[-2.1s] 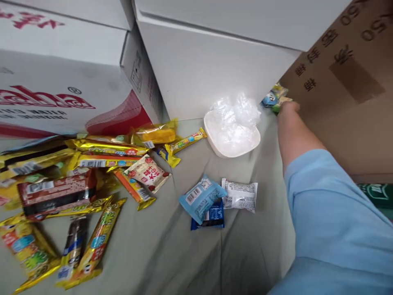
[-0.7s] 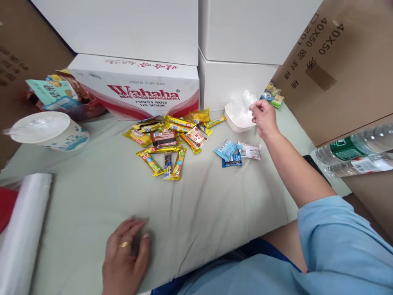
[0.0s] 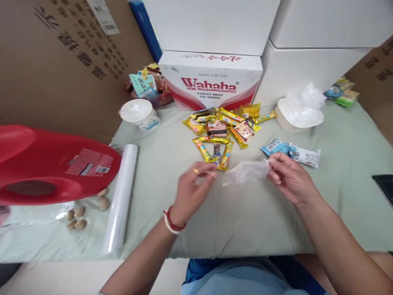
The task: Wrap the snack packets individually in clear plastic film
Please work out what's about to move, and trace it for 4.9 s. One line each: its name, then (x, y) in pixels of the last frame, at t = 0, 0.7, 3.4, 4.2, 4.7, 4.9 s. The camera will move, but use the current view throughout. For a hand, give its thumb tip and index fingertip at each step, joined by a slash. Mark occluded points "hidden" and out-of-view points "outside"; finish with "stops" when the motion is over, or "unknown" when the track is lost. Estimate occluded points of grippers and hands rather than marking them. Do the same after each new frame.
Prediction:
white paper bowl: (139, 115) (222, 161) hidden (365, 58) stops
pink translucent plastic bowl: (154, 94) (154, 94) hidden (151, 91) (156, 129) (180, 141)
bunch of assorted snack packets: (147, 82) (147, 82) (147, 82) (147, 82) (155, 122) (177, 133)
clear plastic film sheet: (247, 172) (254, 163) stops
left hand: (211, 169)/(212, 165) (208, 178)/(214, 178) (254, 187)/(260, 185) (171, 106)/(159, 95) (167, 148)/(163, 146) (183, 173)/(182, 168)

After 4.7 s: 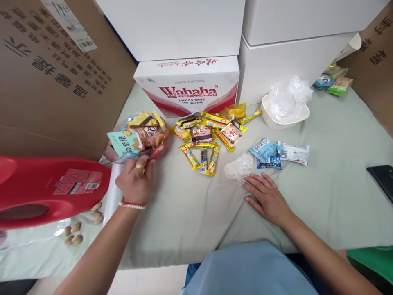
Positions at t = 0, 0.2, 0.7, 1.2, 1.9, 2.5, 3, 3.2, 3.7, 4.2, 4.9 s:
pink translucent plastic bowl: (138, 143) (155, 156) (215, 112) (223, 132) (310, 120) (347, 114) (332, 90) (335, 86) (342, 93) stops
bunch of assorted snack packets: (138, 135) (153, 148) (207, 117) (197, 131) stops
clear plastic film sheet: (239, 168) (239, 168) (239, 168) (239, 168) (243, 171) (227, 193) (222, 194) (224, 195) (228, 197) (226, 191) (234, 205)
left hand: (154, 159)/(150, 157) (165, 185)/(162, 181) (193, 127)/(189, 134) (194, 140)/(194, 150) (249, 180)/(252, 179) (228, 211)/(236, 199) (224, 213)/(235, 201) unknown
right hand: (248, 198)/(241, 185) (248, 197)/(241, 185) (248, 196)/(242, 185) (271, 181)/(263, 169) unknown

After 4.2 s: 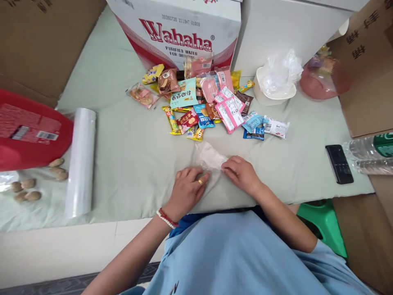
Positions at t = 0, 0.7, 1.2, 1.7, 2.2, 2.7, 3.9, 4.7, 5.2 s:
clear plastic film sheet: (210, 157) (217, 166) (224, 171) (218, 170) (213, 177) (212, 174) (210, 177) (226, 174) (222, 172)
left hand: (203, 181)/(209, 176) (211, 172)/(205, 173) (206, 171)/(204, 172) (196, 163)/(187, 164) (186, 167)/(189, 164) (172, 168)/(176, 166) (174, 153)/(179, 165) (199, 166)/(200, 151) (202, 176)/(208, 164)
right hand: (222, 169)/(219, 171) (236, 172)/(238, 172) (239, 171)/(244, 152) (250, 168)/(248, 162) (244, 176)/(241, 163) (242, 162)/(244, 160) (242, 176)/(245, 163) (264, 161)/(265, 155) (231, 201)/(223, 187)

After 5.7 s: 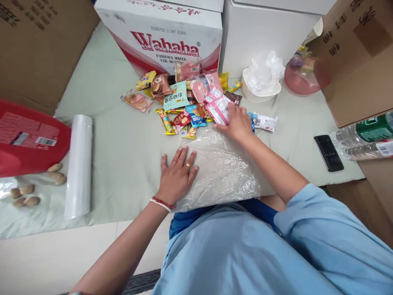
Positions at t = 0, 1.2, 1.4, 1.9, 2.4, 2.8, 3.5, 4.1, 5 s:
clear plastic film sheet: (220, 168) (220, 168) (220, 168) (220, 168) (220, 168) (220, 168) (220, 168) (217, 163) (214, 154)
pink and white snack packet: (219, 111) (217, 167) stops
pink and white snack packet: (217, 98) (221, 111) (213, 160) (217, 161) (217, 162) (218, 161) (219, 163) (219, 164) (219, 160)
left hand: (196, 167)/(195, 153) (196, 166)/(196, 151) (196, 166)/(196, 152) (196, 166)/(196, 152) (196, 167)/(195, 152) (196, 166)/(195, 152) (190, 170)/(186, 152) (180, 196)/(186, 195) (211, 167)/(215, 159)
right hand: (218, 125)/(228, 104) (221, 131)/(220, 106) (222, 173)/(211, 153) (223, 171)/(211, 154) (220, 174)/(213, 156) (222, 173)/(213, 154) (227, 177)/(221, 156) (252, 182)/(250, 185) (217, 137)/(217, 130)

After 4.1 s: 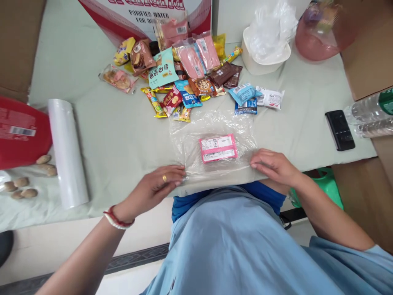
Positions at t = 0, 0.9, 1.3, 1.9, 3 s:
clear plastic film sheet: (215, 147) (212, 138) (206, 144) (209, 147) (217, 145)
left hand: (177, 182)/(184, 181) (209, 151)/(213, 143) (208, 151)/(209, 153) unknown
right hand: (254, 166)/(251, 169) (215, 118)/(215, 110) (217, 145)/(205, 142) (220, 156)/(202, 156) (238, 141)/(241, 131)

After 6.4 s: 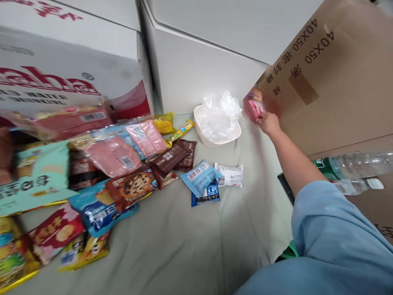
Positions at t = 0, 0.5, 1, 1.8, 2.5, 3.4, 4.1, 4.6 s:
crumpled clear plastic film: hidden (224, 123) (246, 137) (139, 292) (136, 285) (145, 292) (136, 291) outside
small wad of clear plastic film: hidden hidden hidden (190, 156) (229, 122) (218, 158) stops
right hand: (257, 120)/(256, 119) (230, 130)/(235, 133) (240, 164)/(255, 160) (198, 182)/(201, 177) (221, 130)/(221, 138) outside/(163, 278) outside/(164, 251) outside/(158, 229)

